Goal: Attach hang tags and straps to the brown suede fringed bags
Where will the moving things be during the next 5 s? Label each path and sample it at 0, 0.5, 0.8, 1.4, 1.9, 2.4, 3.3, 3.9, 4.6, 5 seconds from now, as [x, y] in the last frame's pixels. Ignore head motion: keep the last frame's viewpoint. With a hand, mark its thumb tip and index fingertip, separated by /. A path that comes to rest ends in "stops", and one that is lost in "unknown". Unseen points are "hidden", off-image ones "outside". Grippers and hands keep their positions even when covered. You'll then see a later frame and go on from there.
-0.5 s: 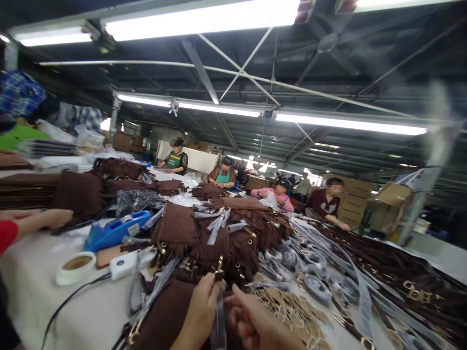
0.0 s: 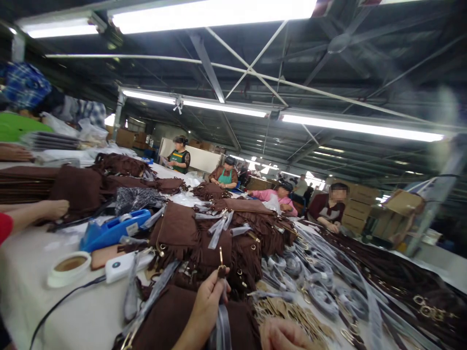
brown suede fringed bag: [177, 319] [177, 319] [177, 319] [177, 319] [177, 319] [177, 319] [177, 319] [177, 319] [205, 346] [213, 333]
plastic-wrapped strap with gold clasps: [223, 313] [233, 317] [235, 320] [237, 322] [237, 321] [237, 324] [243, 329] [239, 340] outside outside
thin clear plastic loop fastener: hidden [248, 301] [251, 308] [252, 309] [252, 304] [255, 310] hidden hidden hidden hidden
left hand: [229, 277]/[231, 274] [236, 279]/[239, 279] [237, 282]/[242, 285] [239, 283]/[244, 290] [239, 283]/[243, 291] [239, 282]/[243, 289] [250, 273]/[257, 285] [262, 276]/[270, 287] [184, 339]/outside [195, 314]/[202, 322]

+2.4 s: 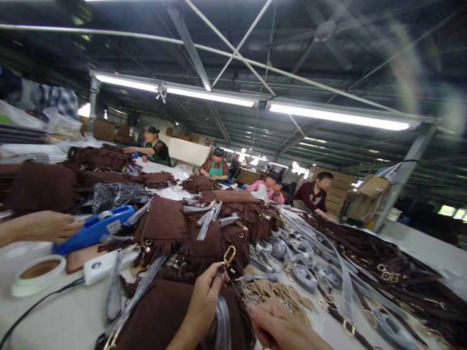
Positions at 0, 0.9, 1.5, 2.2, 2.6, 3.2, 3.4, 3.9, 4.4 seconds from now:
brown suede fringed bag: [169, 314] [169, 314] [169, 314] [195, 334] [200, 319] [186, 316] [188, 310] [188, 307] [193, 309]
plastic-wrapped strap with gold clasps: [223, 311] [228, 316] [224, 326] outside outside outside outside outside outside
left hand: [225, 271]/[229, 277] [235, 262]/[242, 272] [246, 263]/[254, 273] [171, 331]/[176, 346] [181, 307]/[188, 313] outside/[185, 349] [165, 324]/[187, 310] [161, 318]/[182, 279] [155, 306]/[166, 298]
right hand: [243, 299]/[269, 348] [234, 278]/[250, 313] [240, 272]/[234, 273] outside outside/[220, 349] [227, 340]/[219, 330] [224, 328]/[213, 313] [218, 316]/[210, 301] [200, 336]/outside

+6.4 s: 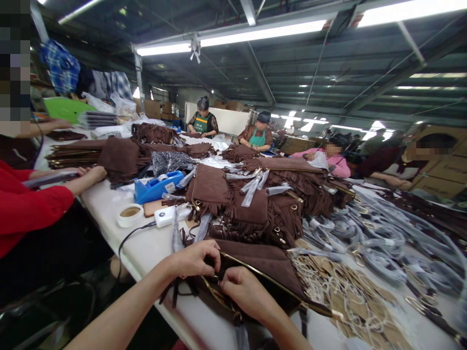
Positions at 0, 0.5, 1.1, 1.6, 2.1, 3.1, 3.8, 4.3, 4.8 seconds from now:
plastic-wrapped strap with gold clasps: [242, 333] [240, 333] [236, 323] [247, 331] stops
thin clear plastic loop fastener: hidden hidden hidden [222, 274] [227, 275] [230, 267] stops
left hand: [212, 275]/[219, 275] [209, 271]/[216, 282] [218, 253]/[226, 260] [224, 260]/[219, 261] [223, 265]/[221, 260] [227, 267]/[229, 279] [227, 269]/[228, 281] [226, 271]/[225, 283] [229, 268]/[227, 279]
right hand: [224, 288]/[227, 295] [221, 285]/[223, 290] [230, 267]/[228, 267] [229, 270]/[229, 271] [231, 267]/[231, 272] [233, 267]/[231, 270] [235, 267]/[231, 270] [234, 271]/[230, 274] [236, 268]/[232, 273]

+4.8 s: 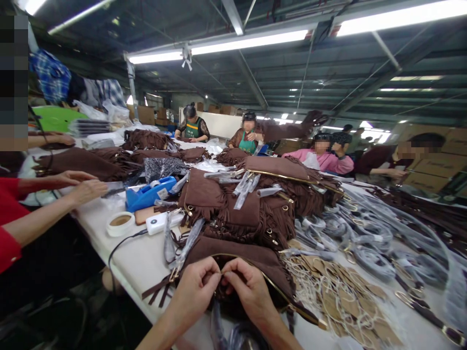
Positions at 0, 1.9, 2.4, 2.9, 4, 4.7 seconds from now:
brown suede fringed bag: [237, 267] [255, 291] [241, 276] [234, 279] [230, 275] [230, 274]
plastic-wrapped strap with gold clasps: [236, 336] [239, 310] hidden hidden hidden hidden
left hand: [219, 273]/[217, 284] [223, 259]/[229, 269] [219, 284]/[234, 284] [175, 304]/[200, 270] [280, 332]/[277, 326] [269, 313]/[273, 318]
right hand: [226, 273]/[223, 278] [251, 311]/[240, 306] unknown

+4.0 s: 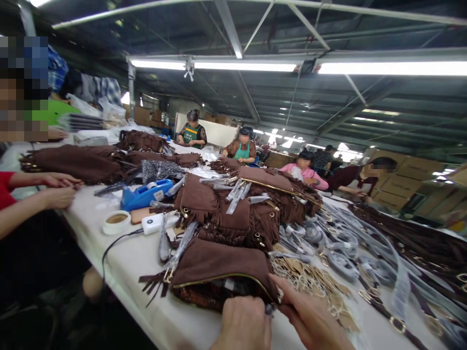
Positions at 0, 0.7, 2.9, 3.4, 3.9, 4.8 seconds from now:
brown suede fringed bag: [223, 272] [222, 270] hidden hidden [235, 277] [235, 277]
brown paper hang tag with string: hidden hidden [343, 302] [351, 298] [348, 274] [295, 312]
left hand: [264, 320]/[262, 317] [256, 302]/[259, 307] unknown
right hand: [283, 307]/[267, 279] [290, 312]/[274, 282] [345, 313]/[335, 287] [354, 297]/[343, 285] [346, 263]/[338, 265] [300, 290]/[293, 280]

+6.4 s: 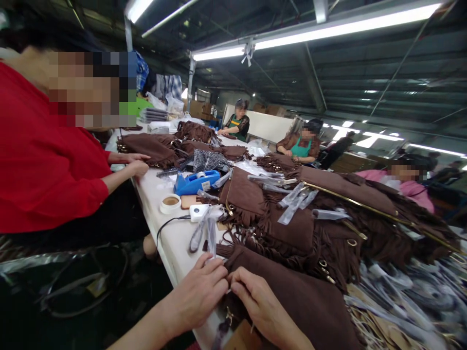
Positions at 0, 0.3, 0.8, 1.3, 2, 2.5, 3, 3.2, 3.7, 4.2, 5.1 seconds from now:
brown paper hang tag with string: [243, 337] [243, 340] [242, 343] [242, 347] [242, 347] [239, 347] [243, 312] [244, 299] [243, 306] [248, 305] [230, 279]
left hand: [224, 288]/[227, 291] [221, 279]/[223, 281] [222, 285]/[226, 284] [218, 273]/[221, 286] [219, 287]/[224, 294] [208, 280]/[209, 284] [220, 275]/[215, 280] [220, 267]/[216, 274] [226, 273]/[222, 272] [229, 278]/[225, 286] [228, 296]/[234, 262]
right hand: [232, 280]/[233, 294] [233, 278]/[235, 292] [231, 279]/[231, 291] [231, 281]/[231, 293] [228, 285]/[225, 297] [242, 313]/[232, 310] unknown

